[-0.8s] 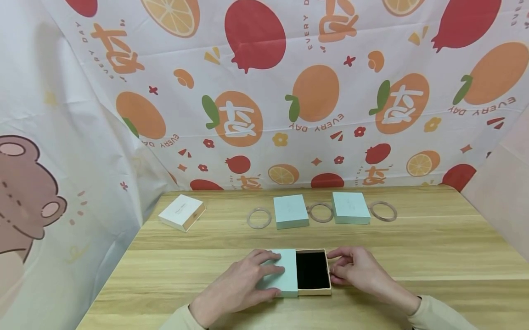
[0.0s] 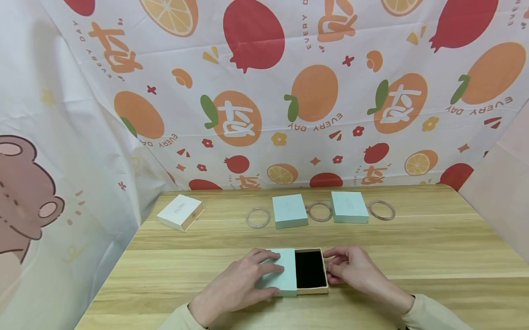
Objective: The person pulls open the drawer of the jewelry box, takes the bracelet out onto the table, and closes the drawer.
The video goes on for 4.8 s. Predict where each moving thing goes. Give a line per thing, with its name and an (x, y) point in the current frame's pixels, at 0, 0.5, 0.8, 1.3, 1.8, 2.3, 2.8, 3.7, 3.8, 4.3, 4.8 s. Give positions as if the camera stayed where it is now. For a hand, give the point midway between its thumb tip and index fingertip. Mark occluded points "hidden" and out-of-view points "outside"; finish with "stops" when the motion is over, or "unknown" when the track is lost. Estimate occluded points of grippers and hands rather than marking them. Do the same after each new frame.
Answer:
right hand: (310, 266) (307, 266) (307, 265) (306, 266) (303, 266) (301, 266) (298, 266) (294, 266) (293, 266) (289, 266) (287, 266)

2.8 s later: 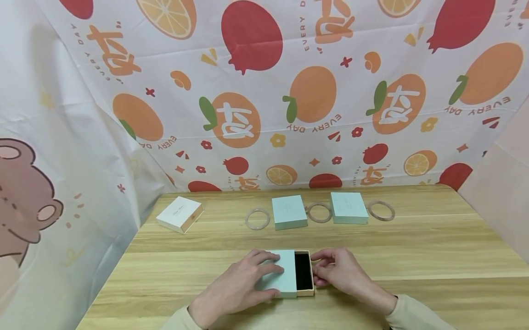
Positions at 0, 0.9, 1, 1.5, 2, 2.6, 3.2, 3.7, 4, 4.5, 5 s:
right hand: (298, 267) (294, 267) (293, 267) (289, 267) (287, 268) (285, 267) (282, 267) (281, 267) (281, 268) (284, 270) (302, 265)

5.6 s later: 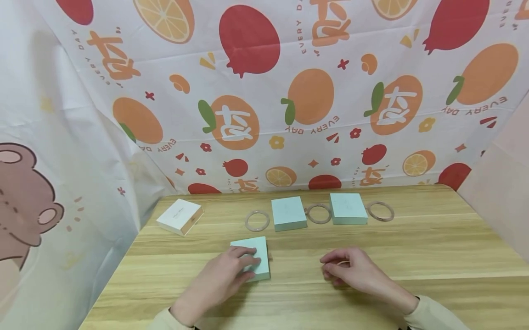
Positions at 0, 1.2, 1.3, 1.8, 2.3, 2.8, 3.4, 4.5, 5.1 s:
mint green jewelry box: (250, 258) (223, 229) (223, 227) (227, 220) stops
white jewelry box: (179, 216) (179, 216) (179, 216) (179, 216) (179, 216) (181, 227) (188, 253) (225, 273) (251, 274)
left hand: (243, 270) (212, 239) (212, 237) (215, 228) (199, 214) (166, 238) (177, 263) (220, 279) (244, 279)

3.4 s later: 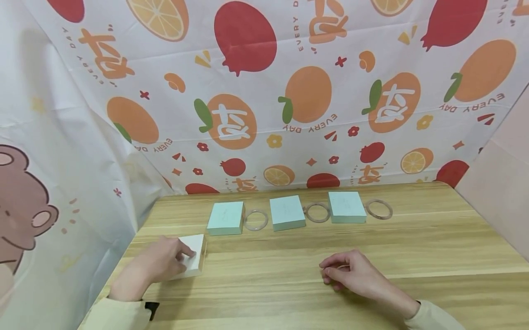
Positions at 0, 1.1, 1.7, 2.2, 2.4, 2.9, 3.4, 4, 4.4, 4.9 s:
white jewelry box: (185, 255) (223, 274) (249, 274) (263, 274) (267, 274) (271, 275) (270, 274) (266, 271) (257, 267) (256, 267)
left hand: (174, 264) (218, 280) (243, 280) (258, 280) (263, 281) (261, 279) (260, 280) (257, 278) (249, 274) (247, 275)
right hand: (308, 272) (303, 273) (293, 271) (280, 268) (277, 268) (275, 271) (276, 271) (271, 267) (263, 263) (264, 263)

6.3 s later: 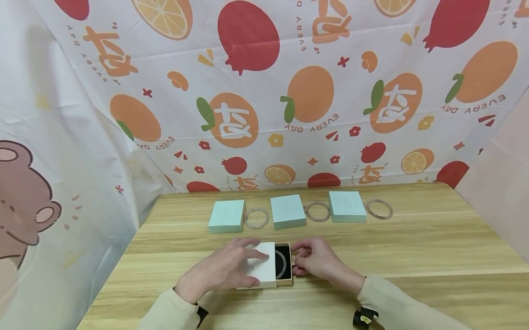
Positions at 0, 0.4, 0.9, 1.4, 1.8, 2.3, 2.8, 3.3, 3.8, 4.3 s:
grayish pink bracelet: (279, 264) (279, 264) (281, 263) (285, 264) (289, 263) (291, 263) (289, 263) stops
right hand: (279, 259) (281, 258) (286, 258) (292, 257) (297, 258) (299, 257) (299, 257) (292, 250) (282, 258) (281, 254)

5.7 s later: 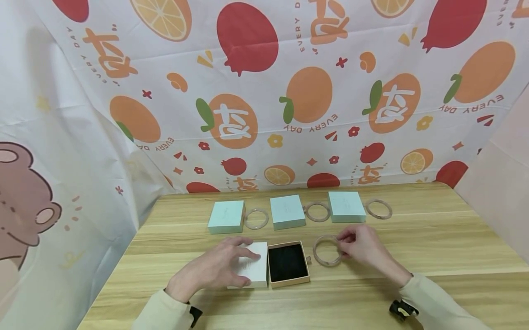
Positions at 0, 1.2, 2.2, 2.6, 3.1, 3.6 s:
right hand: (324, 245) (325, 249) (326, 249) (306, 251) (292, 260) (287, 259)

